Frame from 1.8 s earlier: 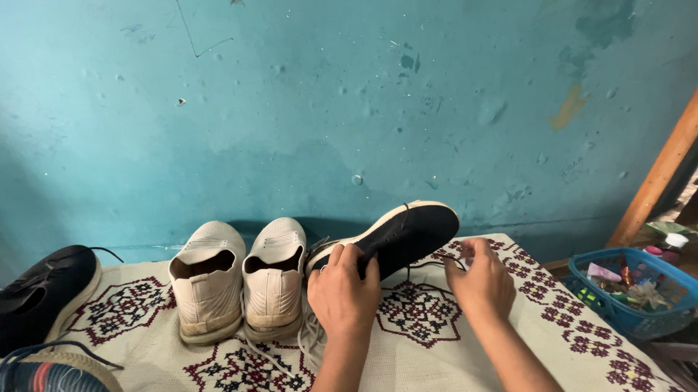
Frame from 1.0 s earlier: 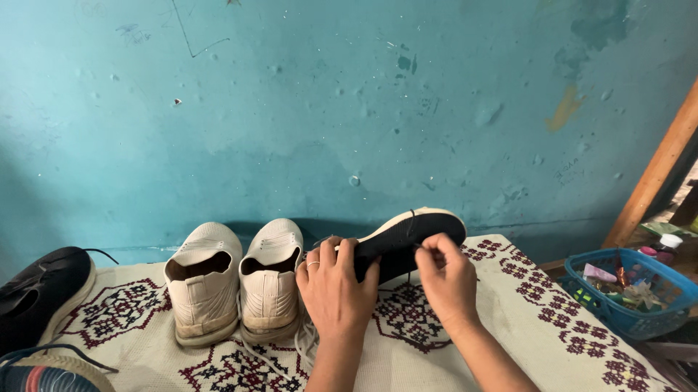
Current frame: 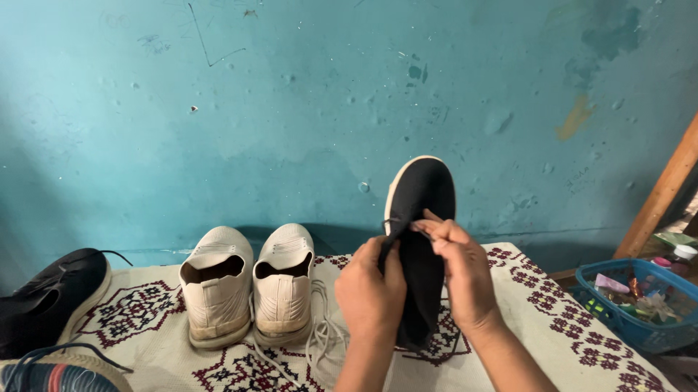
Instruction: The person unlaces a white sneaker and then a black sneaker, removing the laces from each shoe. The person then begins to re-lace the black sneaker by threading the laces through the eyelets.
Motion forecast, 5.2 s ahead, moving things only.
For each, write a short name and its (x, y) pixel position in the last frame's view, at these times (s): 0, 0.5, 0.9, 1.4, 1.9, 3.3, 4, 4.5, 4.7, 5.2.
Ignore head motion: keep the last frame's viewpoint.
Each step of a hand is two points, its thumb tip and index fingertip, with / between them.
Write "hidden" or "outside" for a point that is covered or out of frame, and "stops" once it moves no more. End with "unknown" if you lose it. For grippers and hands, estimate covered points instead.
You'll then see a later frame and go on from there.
black sneaker with white sole: (419, 250) (411, 274) (405, 284) (405, 285) (403, 286) (403, 286) (404, 289) stops
black shoelace: (410, 223) (404, 249) (420, 251) (407, 250) (406, 253) (420, 247) (399, 254) (405, 264) (399, 258) (400, 267)
left hand: (391, 246)/(386, 241) (392, 256)/(385, 246) (381, 261)/(373, 256) (386, 263)/(376, 263) (383, 265)/(369, 264) (380, 263)/(367, 260) (392, 266)/(374, 262) (387, 267)/(371, 266) (389, 268)/(369, 250) (384, 269)/(361, 236)
right hand: (441, 240)/(432, 250) (414, 246)/(408, 250) (447, 248)/(444, 250) (415, 255)/(419, 251) (430, 254)/(427, 237) (447, 249)/(448, 245) (403, 262)/(406, 251) (405, 271)/(413, 269) (401, 264)/(407, 251) (402, 273)/(405, 272)

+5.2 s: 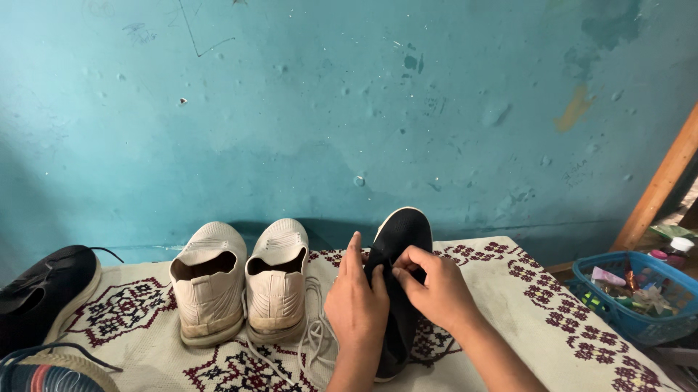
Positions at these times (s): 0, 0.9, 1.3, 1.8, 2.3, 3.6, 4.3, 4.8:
black shoelace: (394, 264) (396, 262) (407, 262) (396, 258) (417, 247) (401, 269) (409, 245) (430, 258)
left hand: (377, 266)/(353, 233) (382, 267)/(374, 243) (383, 267)/(375, 251) (380, 266)/(374, 249) (372, 264)/(361, 255) (383, 273)/(363, 280) stops
right hand: (396, 271)/(399, 269) (398, 266)/(401, 264) (415, 254)/(414, 253) (396, 262)/(398, 253) (429, 251)/(427, 250) (398, 282)/(409, 264) (415, 237)/(411, 236) (450, 250)/(454, 247)

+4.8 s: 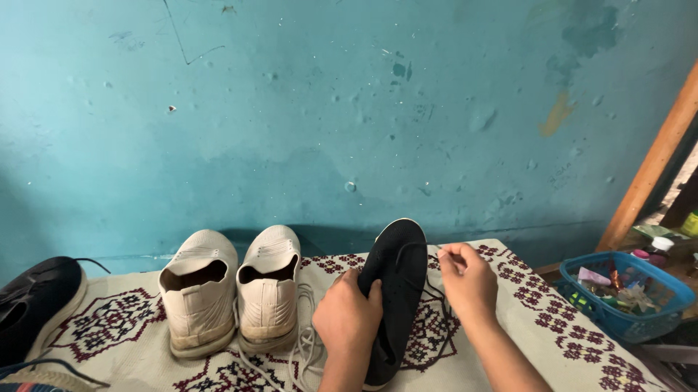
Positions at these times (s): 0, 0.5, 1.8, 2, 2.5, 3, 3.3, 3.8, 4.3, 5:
black shoelace: (422, 261) (397, 265) (403, 269) (409, 262) (423, 257) (407, 263) (425, 258) (408, 261) (412, 262) (423, 255)
right hand: (442, 253)/(445, 251) (404, 273)/(398, 259) (406, 272)/(405, 266) (418, 258)/(419, 255) (436, 254)/(431, 242) (414, 264)/(415, 260) (440, 249)/(434, 248) (411, 266)/(403, 253) (415, 260)/(420, 259) (426, 257)/(421, 243)

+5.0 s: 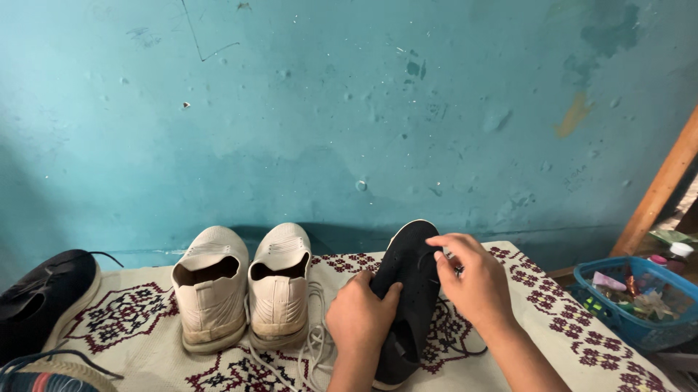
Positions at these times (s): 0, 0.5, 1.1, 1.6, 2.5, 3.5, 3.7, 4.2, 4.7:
black sneaker with white sole: (408, 298) (406, 299) (421, 272) (421, 269) (401, 263) (398, 275) (397, 277) (391, 276) (373, 279)
black shoelace: (435, 255) (424, 261) (452, 273) (452, 271) (442, 269) (435, 257) (432, 261) (465, 298) (548, 308)
left hand: (397, 287)/(371, 281) (397, 281)/(369, 267) (442, 283)/(402, 257) (438, 325)/(405, 263) (430, 287)/(405, 293) (392, 276)/(381, 267) (393, 282)/(385, 272) (376, 268)/(354, 253) (355, 278)/(342, 267)
right hand: (438, 258)/(433, 243) (426, 258)/(431, 256) (464, 249)/(460, 251) (464, 251)/(456, 257) (453, 261)/(445, 263) (427, 258)/(431, 255) (435, 262)/(433, 263) (474, 260)/(486, 251) (388, 304)/(395, 253)

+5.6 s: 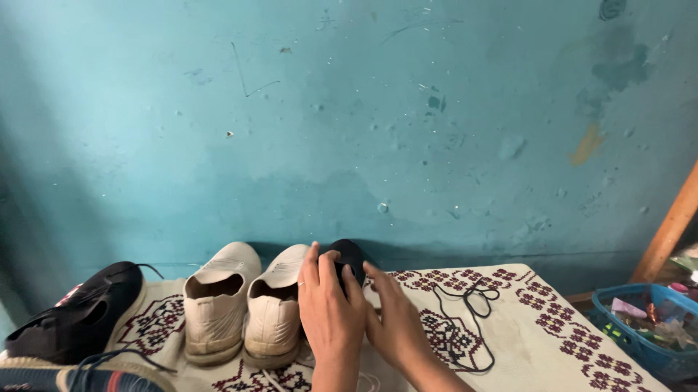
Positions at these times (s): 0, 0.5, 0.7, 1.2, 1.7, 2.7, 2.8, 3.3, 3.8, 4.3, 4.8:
black sneaker with white sole: (347, 283) (374, 279) stops
black sneaker with white sole: (83, 316) (83, 316) (233, 275) (227, 272) (350, 221) (416, 273) (423, 271) (454, 261) (449, 271) (436, 277) (444, 273)
black shoelace: (469, 316) (469, 316) (469, 316) (469, 316) (469, 316) (466, 302) (480, 296) (516, 289) stops
black shoelace: (118, 275) (118, 275) (264, 254) (231, 239) (364, 180) (433, 247) (437, 245) (469, 239) (463, 265) (455, 257) (454, 261)
left hand: (345, 268)/(333, 254) (298, 262)/(283, 261) (249, 291)/(242, 278) (227, 277)/(221, 272) (330, 221)/(324, 220) (411, 306)/(355, 254) (413, 302)/(375, 254) (420, 312)/(426, 283) (426, 306)/(394, 271) (420, 307)/(385, 268) (422, 315)/(397, 277)
right hand: (367, 305)/(367, 260) (336, 291)/(340, 264) (319, 301)/(321, 268) (332, 309)/(331, 277) (400, 303)/(401, 278) (475, 296)/(472, 292) (497, 283)/(494, 278) (451, 268)/(449, 254) (454, 276)/(451, 274) (450, 274)/(455, 257) (448, 279)/(449, 277)

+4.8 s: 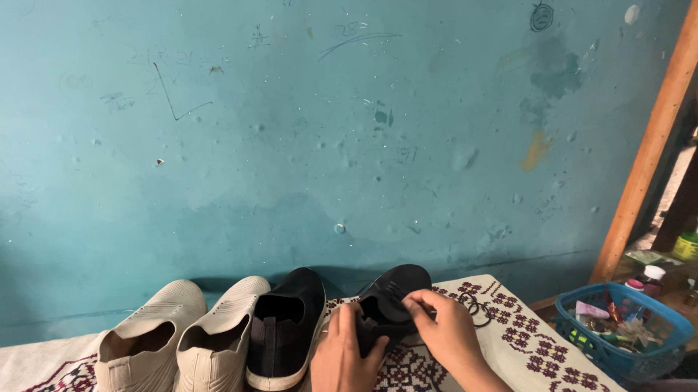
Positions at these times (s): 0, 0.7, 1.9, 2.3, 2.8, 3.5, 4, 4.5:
black shoelace: (398, 292) (400, 291) (403, 294) (420, 294) (423, 299) (397, 297) (402, 295) (408, 295)
left hand: (383, 344)/(356, 306) (395, 346)/(376, 316) (386, 339)/(361, 320) (376, 330)/(351, 289) (386, 336)/(380, 323) (377, 333)/(332, 293) (389, 335)/(316, 297) (386, 349)/(353, 300)
right hand: (409, 303)/(412, 301) (406, 306)/(407, 295) (419, 319)/(408, 300) (427, 300)/(426, 294) (434, 286)/(428, 295) (415, 319)/(405, 298) (417, 308)/(410, 294) (419, 306)/(414, 295)

